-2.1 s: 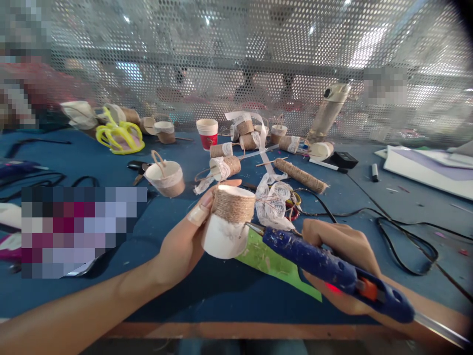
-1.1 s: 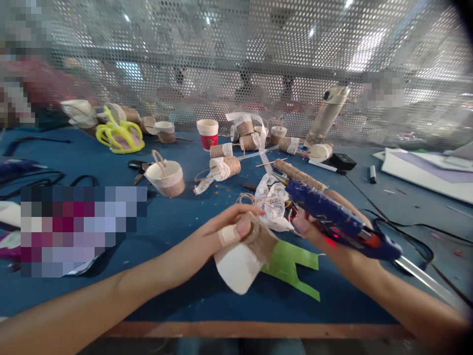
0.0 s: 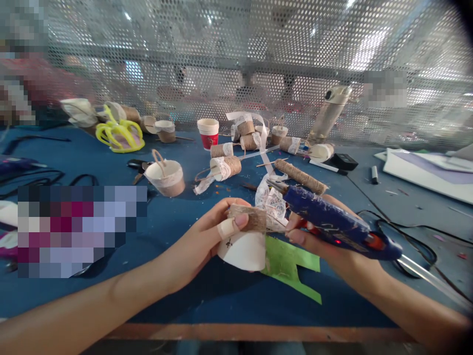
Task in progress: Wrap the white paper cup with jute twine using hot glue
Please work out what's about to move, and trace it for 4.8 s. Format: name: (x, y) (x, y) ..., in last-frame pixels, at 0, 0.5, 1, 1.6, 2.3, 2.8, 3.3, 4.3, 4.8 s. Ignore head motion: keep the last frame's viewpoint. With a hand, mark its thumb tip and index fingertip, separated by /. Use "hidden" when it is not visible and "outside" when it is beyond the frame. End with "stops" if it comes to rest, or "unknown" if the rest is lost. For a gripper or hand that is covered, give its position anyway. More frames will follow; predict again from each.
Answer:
white paper cup wrapped with jute twine: (245, 240) (247, 238) (252, 243) (257, 247) (261, 248) (253, 242) (254, 241) (253, 246) (251, 240)
blue hot glue gun: (336, 223) (331, 221) (328, 221) (325, 222) (321, 224) (314, 221) (315, 219) (311, 224) (313, 227)
left hand: (248, 213)/(250, 213) (246, 212)/(250, 211) (244, 218)/(254, 207) (247, 227)/(257, 206) (247, 235)/(262, 205) (247, 224)/(255, 203) (239, 217)/(255, 202) (246, 225)/(264, 208) (240, 213)/(259, 203)
right hand: (287, 235)/(297, 227) (287, 236)/(296, 229) (287, 238)/(295, 232) (284, 249)/(294, 233) (282, 243)/(291, 232) (279, 234)/(285, 229) (282, 236)/(287, 230) (276, 243)/(285, 231) (277, 238)/(284, 234)

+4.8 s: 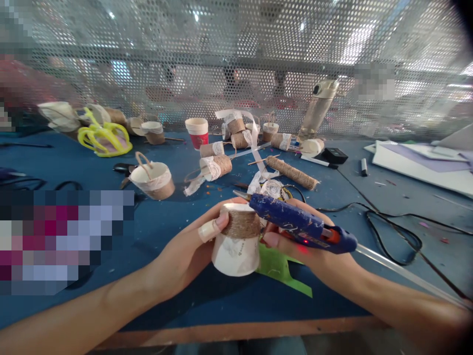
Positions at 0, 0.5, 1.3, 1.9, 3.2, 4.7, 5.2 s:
white paper cup wrapped with jute twine: (238, 241) (240, 245) (228, 253) (220, 229) (219, 227) stops
blue hot glue gun: (299, 223) (299, 227) (327, 201) (342, 208) (318, 268) (314, 264) (313, 264)
left hand: (226, 214)/(247, 202) (232, 218)/(252, 204) (222, 209)/(248, 213) (211, 195)/(237, 204) (212, 202)/(228, 196) (208, 201)/(221, 187) (211, 198)/(229, 195)
right hand: (264, 237)/(272, 232) (266, 244)/(276, 234) (283, 209)/(289, 207) (297, 215)/(302, 210) (290, 258)/(311, 258) (285, 259)/(311, 257) (290, 257)/(312, 257)

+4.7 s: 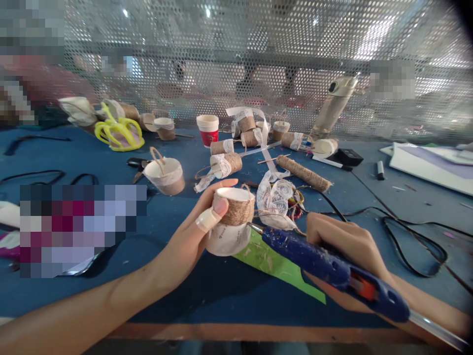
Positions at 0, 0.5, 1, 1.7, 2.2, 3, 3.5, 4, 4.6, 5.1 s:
white paper cup wrapped with jute twine: (231, 222) (232, 222) (231, 222) (229, 222) (229, 222) (229, 222) (229, 224) (232, 224) (252, 268) (246, 242)
blue hot glue gun: (333, 269) (331, 270) (334, 273) (336, 276) (335, 272) (336, 271) (338, 272) (333, 273) (333, 238) (354, 223)
left hand: (223, 198)/(234, 185) (227, 195)/(243, 193) (223, 193)/(244, 190) (220, 191)/(242, 188) (216, 192)/(240, 188) (215, 190)/(241, 189) (217, 190)/(244, 190) (222, 191)/(244, 191) (261, 235)/(269, 220) (247, 206)/(251, 203)
right hand: (300, 262)/(329, 262) (305, 260)/(330, 262) (306, 262)/(336, 264) (309, 262)/(334, 265) (309, 263)/(333, 264) (310, 260)/(333, 263) (307, 261)/(331, 263) (306, 264)/(331, 264) (288, 243)/(293, 232) (299, 235)/(306, 232)

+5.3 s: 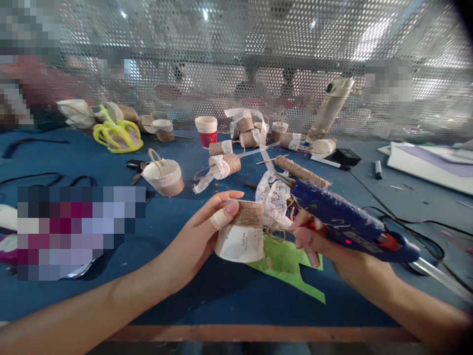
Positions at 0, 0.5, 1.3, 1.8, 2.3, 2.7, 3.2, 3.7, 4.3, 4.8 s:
white paper cup wrapped with jute twine: (242, 233) (249, 237) (255, 243) (259, 245) (258, 243) (254, 239) (251, 239) (250, 281) (231, 284) (232, 230)
blue hot glue gun: (347, 220) (337, 215) (330, 216) (327, 218) (323, 223) (324, 226) (323, 229) (345, 215) (325, 202) hidden
left hand: (239, 201)/(242, 198) (240, 205)/(249, 201) (238, 213)/(252, 204) (242, 216)/(259, 207) (242, 212)/(262, 204) (241, 209)/(257, 203) (243, 211)/(254, 206) (259, 230)/(274, 238) (214, 229)/(270, 196) (222, 194)/(250, 189)
right hand: (294, 232)/(302, 231) (290, 229)/(300, 233) (286, 231)/(296, 230) (285, 234)/(290, 227) (280, 237)/(294, 229) (279, 241)/(294, 235) (280, 245)/(289, 234) (292, 228)/(296, 216) (290, 215)/(296, 203) unknown

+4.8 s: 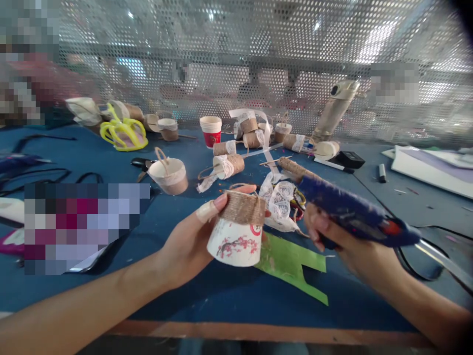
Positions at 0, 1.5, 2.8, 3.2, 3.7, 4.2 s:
white paper cup wrapped with jute twine: (238, 229) (238, 219) (235, 219) (238, 220) (233, 219) (256, 271)
blue hot glue gun: hidden (342, 275) (338, 269) (339, 278) (336, 264) (357, 237)
left hand: (230, 193)/(256, 189) (226, 200)/(239, 185) (223, 192)/(238, 180) (224, 195)/(241, 185) (218, 190)/(239, 185) (260, 230)/(274, 226)

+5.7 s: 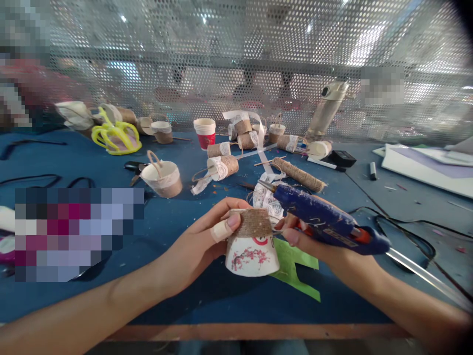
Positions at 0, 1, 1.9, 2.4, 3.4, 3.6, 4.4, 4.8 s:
white paper cup wrapped with jute twine: (251, 243) (257, 244) (254, 243) (239, 237) (231, 258) (233, 264) (228, 250) (226, 241)
blue hot glue gun: (328, 219) (320, 217) (313, 219) (315, 222) (285, 197) (292, 194) (296, 190) (323, 222)
left hand: (240, 215)/(248, 214) (240, 225)/(253, 222) (242, 225)/(255, 221) (236, 209)/(247, 203) (245, 225)/(251, 232) (248, 230)/(254, 233) (232, 214)/(250, 209) (227, 204)/(240, 202)
right hand: (284, 234)/(292, 233) (279, 235)/(287, 230) (275, 235)/(284, 226) (278, 237)/(284, 229) (256, 212)/(260, 205) (259, 210)/(264, 203) (269, 203)/(272, 200) (289, 237)/(297, 240)

